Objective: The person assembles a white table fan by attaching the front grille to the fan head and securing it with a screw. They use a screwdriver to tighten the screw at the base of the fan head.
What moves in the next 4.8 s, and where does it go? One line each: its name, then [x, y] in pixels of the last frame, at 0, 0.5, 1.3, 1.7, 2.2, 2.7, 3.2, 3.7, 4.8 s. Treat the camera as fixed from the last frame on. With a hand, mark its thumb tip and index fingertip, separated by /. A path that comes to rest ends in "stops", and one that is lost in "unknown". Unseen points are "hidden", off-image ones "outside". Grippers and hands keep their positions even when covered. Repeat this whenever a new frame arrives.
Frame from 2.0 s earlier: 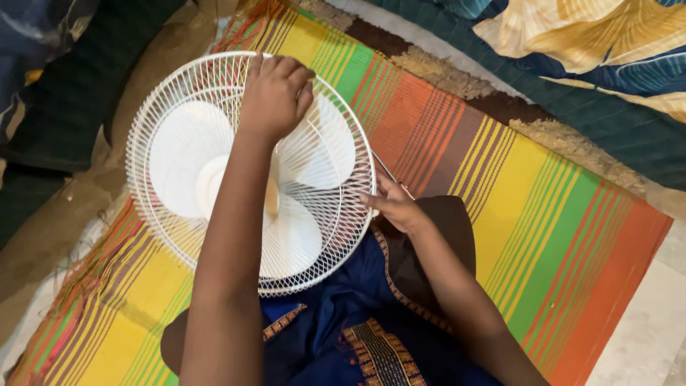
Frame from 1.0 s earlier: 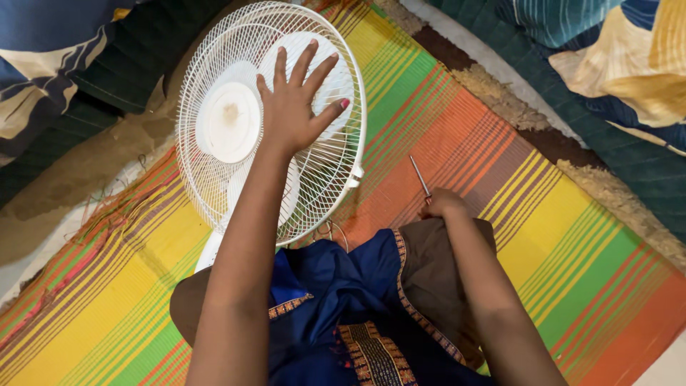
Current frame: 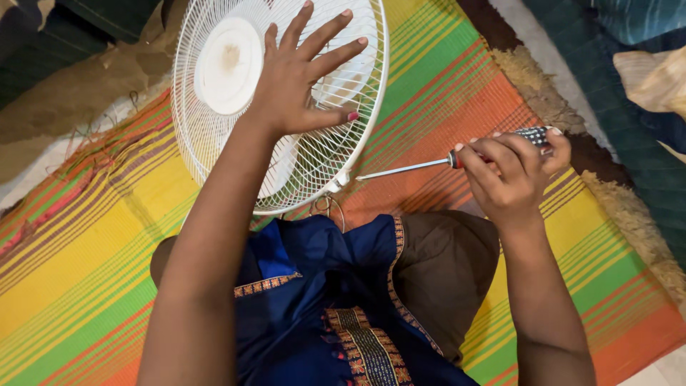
white table fan: [279, 94] [257, 103] [242, 92] [222, 80] [217, 68] [213, 71] [213, 73] [215, 73] [226, 70]
screwdriver with stars-and-stripes handle: [459, 159] [415, 179] [360, 253] [278, 247] [223, 228] [208, 210] [200, 206] [208, 199] [207, 200]
left hand: [353, 122]/[363, 46] [326, 152]/[343, 92] [291, 153]/[281, 139] [246, 111]/[224, 104] [246, 101]/[234, 100] [245, 105]/[233, 67] [245, 115]/[234, 71] [243, 119]/[233, 76] [221, 87]/[229, 74]
right hand: [463, 152]/[466, 154] [425, 177]/[426, 167] [386, 278]/[386, 257] [306, 270]/[308, 257] [258, 242]/[254, 231] [245, 220]/[240, 209] [241, 217]/[227, 207] [234, 200]/[247, 194] [234, 208]/[229, 183]

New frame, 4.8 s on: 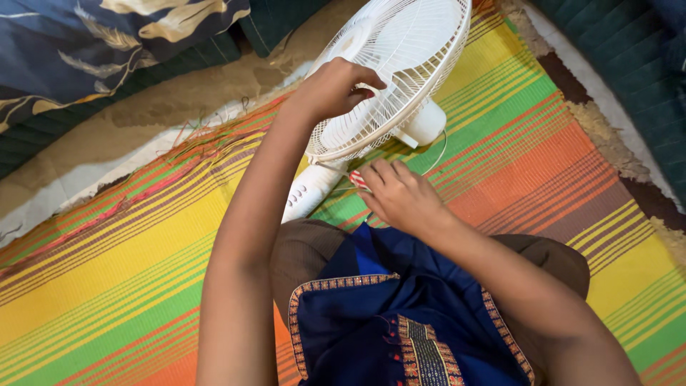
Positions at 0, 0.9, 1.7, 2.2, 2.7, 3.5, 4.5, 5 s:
white table fan: [388, 80] [396, 75] [381, 67] [381, 75] stops
left hand: [370, 95]/[382, 85] [380, 104]/[389, 68] [292, 150]/[294, 152] [307, 153]/[314, 157] stops
right hand: [362, 195]/[366, 172] [362, 203]/[369, 184] [356, 192]/[376, 179] [359, 197]/[359, 180] [378, 195]/[360, 180] [382, 190]/[364, 176] [374, 190]/[374, 174] [381, 202]/[365, 186]

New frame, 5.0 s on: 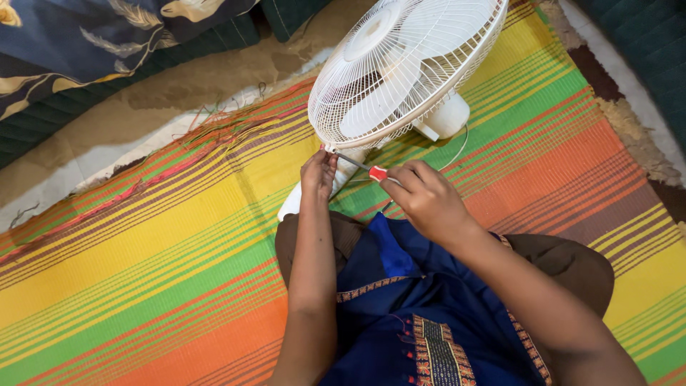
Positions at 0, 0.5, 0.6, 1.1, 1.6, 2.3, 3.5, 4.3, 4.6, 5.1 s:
screwdriver with stars-and-stripes handle: [377, 173] [376, 168] [375, 169] [363, 165] [362, 169] [372, 173] [376, 172] [379, 172] [384, 168] [372, 170]
right hand: [400, 195]/[385, 178] [396, 191]/[382, 174] [394, 190]/[380, 175] [383, 186]/[377, 175] [376, 188]/[382, 176] [381, 194]/[381, 178] [398, 193]/[384, 179] [396, 186]/[394, 169] [413, 189]/[395, 174] [391, 201]/[383, 177]

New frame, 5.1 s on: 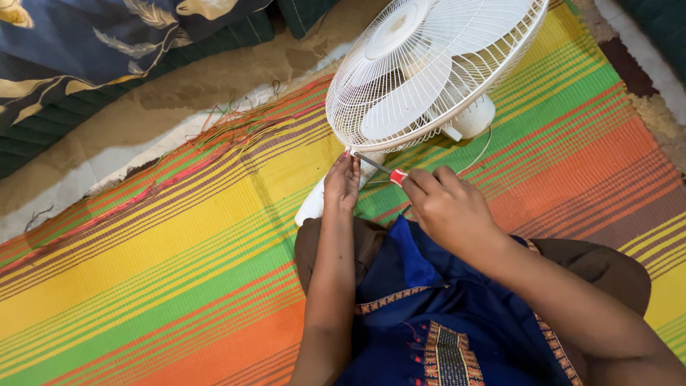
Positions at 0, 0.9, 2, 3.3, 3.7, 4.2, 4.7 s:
screwdriver with stars-and-stripes handle: [398, 177] [400, 171] [470, 196] [518, 217] stops
left hand: [347, 155]/[347, 153] [346, 156]/[347, 155] [340, 152]/[347, 152] [343, 158]/[338, 152] [342, 157]/[338, 156] [338, 155]/[334, 152] [341, 143]/[339, 138]
right hand: [415, 207]/[407, 183] [407, 182]/[419, 161] [488, 212]/[491, 196] [345, 159]/[350, 152] [342, 162]/[348, 158] [376, 168]/[383, 156] [465, 75]/[508, 65]

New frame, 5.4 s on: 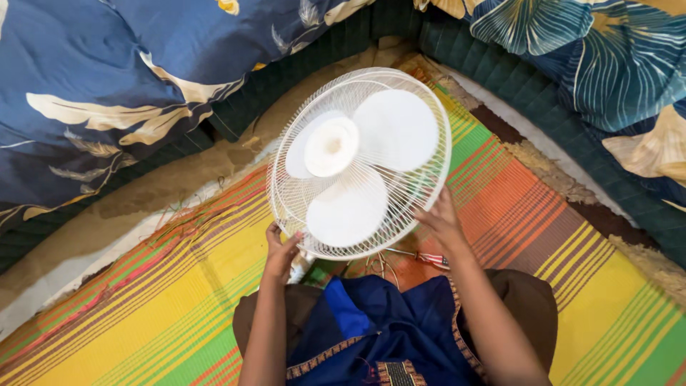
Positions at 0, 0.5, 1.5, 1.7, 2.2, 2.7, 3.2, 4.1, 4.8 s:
white table fan: [359, 165] [393, 192] [392, 195] [391, 192] [398, 194] [400, 195] [396, 198] stops
left hand: [299, 233]/[280, 221] [338, 274]/[304, 252] [315, 228]/[292, 210] [317, 219]/[287, 198] [304, 210]/[293, 192] [320, 223]/[296, 205] [335, 236]/[298, 217] stops
right hand: [415, 212]/[431, 176] [493, 233]/[499, 221] [477, 197]/[502, 177] [469, 182]/[504, 156] [460, 179]/[489, 140] [468, 198]/[501, 175] [467, 197]/[501, 174] [460, 190]/[490, 170] [464, 192]/[498, 173]

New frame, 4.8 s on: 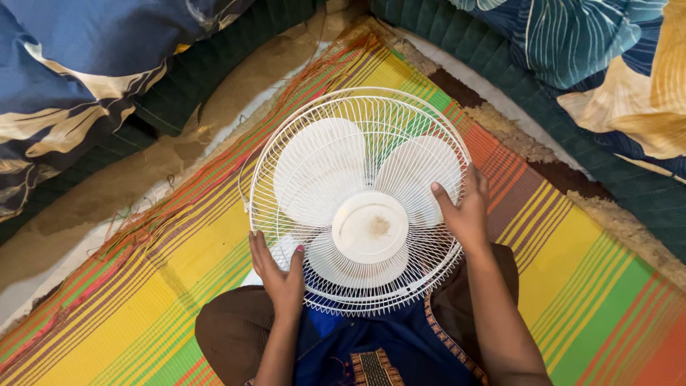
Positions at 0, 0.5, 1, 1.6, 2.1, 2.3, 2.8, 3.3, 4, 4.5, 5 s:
left hand: [300, 250]/[260, 232] [304, 244]/[256, 226] [297, 241]/[249, 220] [294, 244]/[251, 222] [280, 231]/[259, 209] [286, 229]/[256, 209] [286, 227]/[258, 204] [287, 225]/[259, 205] [268, 244]/[261, 208] [278, 226]/[277, 211] [278, 228]/[278, 216]
right hand: [435, 185]/[468, 161] [435, 187]/[468, 162] [414, 187]/[464, 153] [291, 172]/[300, 121] [306, 161]/[317, 114] [309, 158]/[319, 114] [276, 205]/[280, 145] [278, 205]/[280, 150] [265, 238]/[266, 199] [266, 231]/[267, 204] [267, 232]/[268, 205]

